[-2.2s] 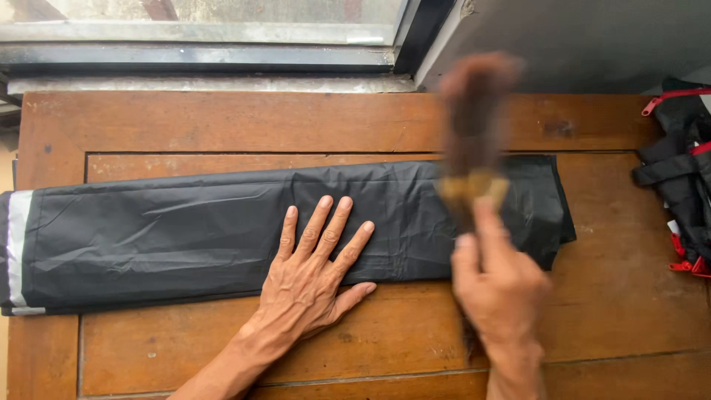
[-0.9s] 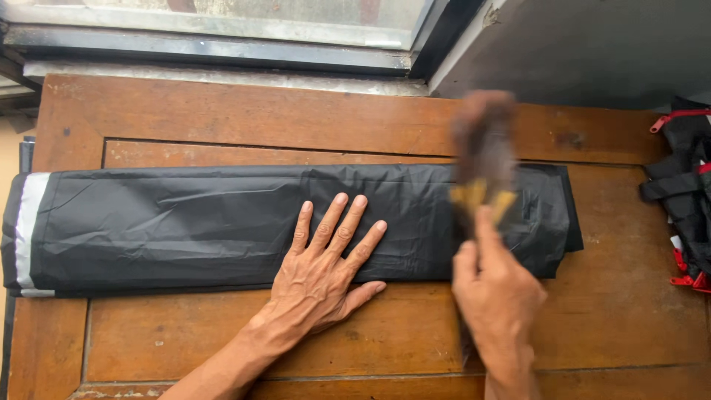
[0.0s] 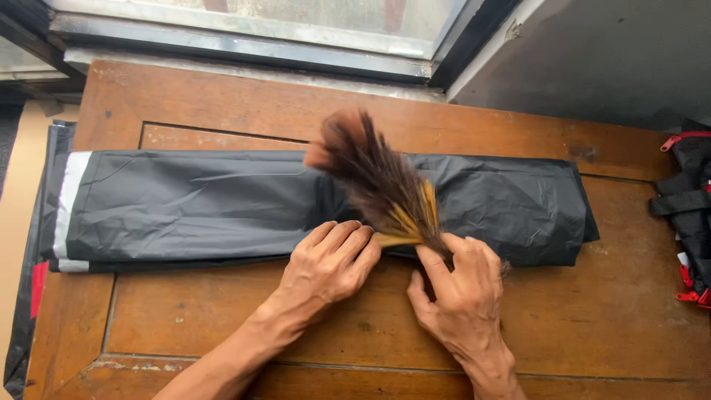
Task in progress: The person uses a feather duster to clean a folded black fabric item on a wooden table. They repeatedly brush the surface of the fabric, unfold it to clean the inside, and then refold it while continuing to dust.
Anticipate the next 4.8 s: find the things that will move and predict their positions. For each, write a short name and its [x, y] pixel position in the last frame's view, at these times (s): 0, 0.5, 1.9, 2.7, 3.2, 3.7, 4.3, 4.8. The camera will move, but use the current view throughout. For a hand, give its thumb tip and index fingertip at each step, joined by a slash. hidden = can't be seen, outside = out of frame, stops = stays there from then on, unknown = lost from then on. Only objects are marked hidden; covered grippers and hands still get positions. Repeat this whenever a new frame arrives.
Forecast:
brown and yellow feather duster: [409, 217] [443, 219] [494, 245] [592, 225] stops
folded black fabric with silver stripe: [322, 209] [325, 230] [264, 231] [268, 223] [321, 211] [340, 201] [328, 206] [357, 207]
left hand: [375, 238]/[370, 246] [330, 234]/[342, 249] [403, 190]/[383, 184] [421, 212]/[419, 162] [434, 207]/[427, 154] [434, 197]/[433, 151] [436, 207]/[432, 155] [420, 197]/[422, 149]
right hand: [420, 269]/[422, 248] [475, 258]/[459, 261] [496, 292]/[502, 253] [360, 236]/[396, 174] [448, 201]/[483, 162] [404, 225]/[428, 174] [525, 196]/[568, 176] [442, 205]/[474, 162]

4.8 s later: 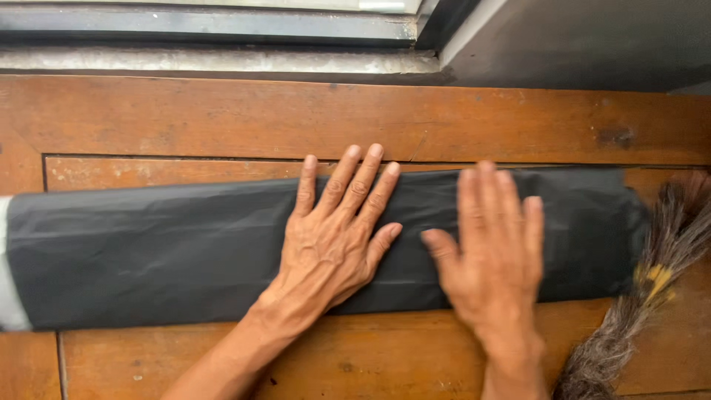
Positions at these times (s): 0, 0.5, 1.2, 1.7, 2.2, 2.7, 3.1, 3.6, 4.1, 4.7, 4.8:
folded black fabric with silver stripe: [317, 247] [324, 235] [330, 237] [384, 232] [392, 228] [402, 232] [396, 245] [386, 234] [357, 249] [346, 241] [345, 243]
left hand: [399, 224]/[396, 164] [381, 210]/[378, 155] [382, 210]/[383, 154] [360, 197]/[354, 141] [362, 194]/[357, 139] [359, 190]/[361, 141] [315, 172]/[304, 116] [297, 170]/[284, 118] [216, 176]/[205, 131] [317, 226]/[293, 162] [324, 244]/[313, 176]
right hand: [426, 235]/[468, 173] [306, 284]/[352, 192] [332, 264]/[378, 176] [378, 237]/[439, 156] [453, 204]/[518, 152] [335, 241]/[379, 159] [312, 244]/[372, 157] [318, 212]/[368, 149] [295, 230]/[334, 170] [297, 250]/[304, 195] [301, 251]/[304, 195]

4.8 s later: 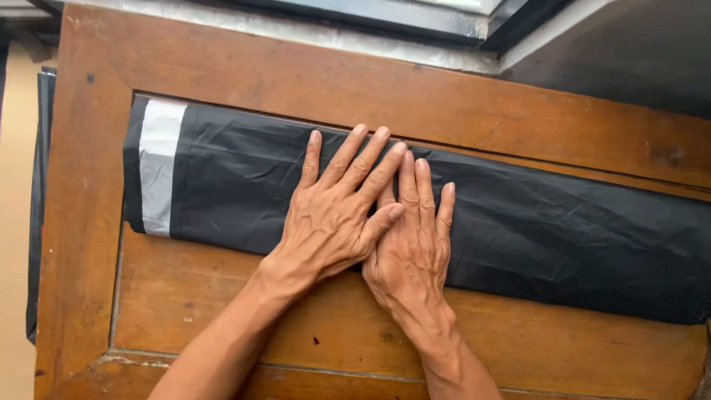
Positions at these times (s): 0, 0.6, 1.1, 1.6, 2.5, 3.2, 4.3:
folded black fabric with silver stripe: [422, 213] [427, 218] [393, 221] [362, 209] [305, 209] [361, 203] [384, 215]
left hand: [404, 211]/[402, 146] [389, 206]/[390, 148] [424, 230]/[427, 169] [400, 213]/[403, 152] [438, 242]/[447, 180] [408, 211]/[408, 152] [436, 226]/[435, 157]
right hand: [376, 216]/[386, 165] [494, 212]/[545, 167] [487, 210]/[539, 165] [485, 216]/[524, 167] [544, 212]/[571, 168] [518, 218]/[567, 172] [562, 222]/[621, 184]

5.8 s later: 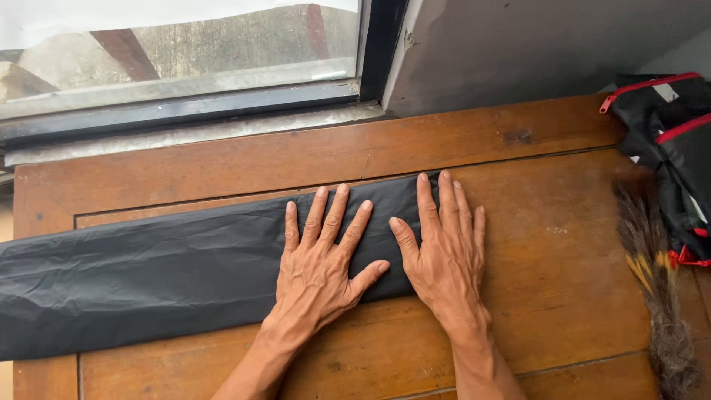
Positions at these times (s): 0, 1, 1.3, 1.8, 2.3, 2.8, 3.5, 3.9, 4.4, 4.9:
brown and yellow feather duster: [652, 272] [652, 272] [652, 272] [652, 272] [652, 272] [652, 272] [612, 243] [413, 257] [413, 240] [367, 255]
folded black fabric with silver stripe: [217, 267] [216, 268] [211, 269] [218, 268] [246, 266] [243, 265] [272, 276] [262, 272] [261, 271] [292, 260]
left hand: [386, 263]/[368, 202] [385, 264]/[369, 203] [385, 264]/[367, 204] [372, 256]/[367, 206] [374, 257]/[358, 202] [376, 258]/[361, 204] [394, 273]/[381, 220] [371, 261]/[355, 212] [356, 255]/[348, 210] [329, 237]/[314, 192]
right hand: [395, 223]/[423, 177] [392, 227]/[421, 179] [389, 230]/[419, 187] [350, 256]/[374, 198] [384, 241]/[418, 185] [480, 218]/[507, 179] [592, 318]/[626, 281] [440, 320]/[431, 282] [430, 306]/[423, 268] [386, 324]/[372, 283]

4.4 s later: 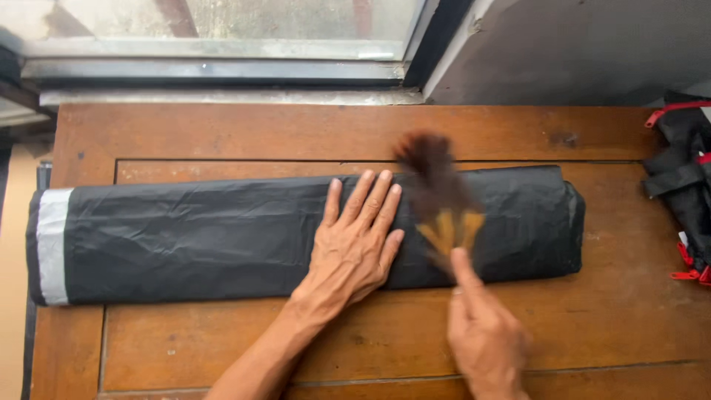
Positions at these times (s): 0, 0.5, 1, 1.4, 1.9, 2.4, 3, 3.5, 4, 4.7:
brown and yellow feather duster: [449, 228] [398, 236] [390, 235] [539, 217] [518, 207] [430, 221] [359, 254] [370, 253] [303, 235] [182, 243]
folded black fabric with silver stripe: [306, 236] [337, 229] [334, 230] [382, 226] [382, 225] [378, 228] [379, 228] [423, 218] [385, 229] [339, 235]
left hand: [400, 233]/[399, 187] [376, 211]/[369, 164] [373, 213]/[367, 167] [378, 211]/[371, 166] [375, 209]/[362, 162] [378, 212]/[363, 163] [381, 218]/[367, 178] [405, 231]/[375, 185] [316, 199]/[291, 155] [190, 178]/[169, 146]
right hand: [462, 294]/[460, 255] [417, 305]/[409, 264] [406, 305]/[399, 259] [521, 276]/[536, 240] [516, 270]/[522, 233] [445, 282]/[444, 241] [408, 237]/[410, 198] [441, 210]/[456, 175] [316, 298]/[328, 236] [232, 296]/[231, 239]

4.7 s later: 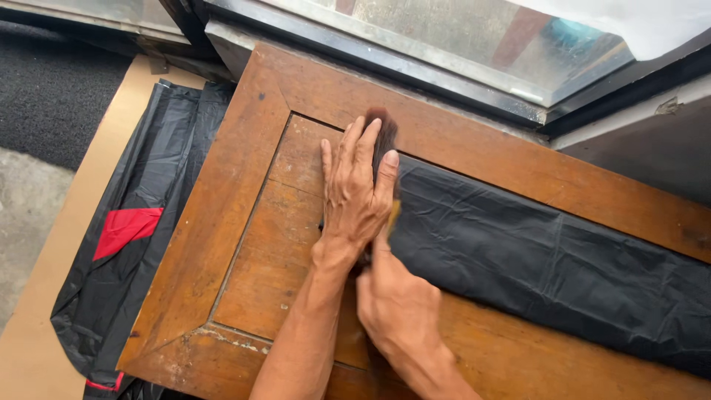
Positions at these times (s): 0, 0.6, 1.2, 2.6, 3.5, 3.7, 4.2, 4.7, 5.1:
brown and yellow feather duster: [384, 217] [401, 242] [532, 270] [645, 300] [610, 297] [592, 299] [576, 298] [557, 294] [570, 293]
folded black fabric with silver stripe: [533, 261] [533, 263] [526, 255] [485, 241] [464, 230] [459, 230] [471, 234] [468, 232] [465, 229]
left hand: [392, 158]/[378, 122] [419, 175]/[407, 139] [453, 220]/[457, 173] [498, 250]/[504, 199] [521, 297]/[535, 235] [519, 298]/[533, 235] [533, 300]/[542, 239] [527, 298]/[535, 238] [575, 327]/[593, 269]
right hand: [369, 276]/[380, 222] [382, 290]/[385, 244] [506, 329]/[527, 283] [624, 350]/[644, 315] [605, 354]/[619, 323] [597, 354]/[607, 319] [582, 354]/[591, 317] [562, 355]/[572, 317] [556, 348]/[570, 310]

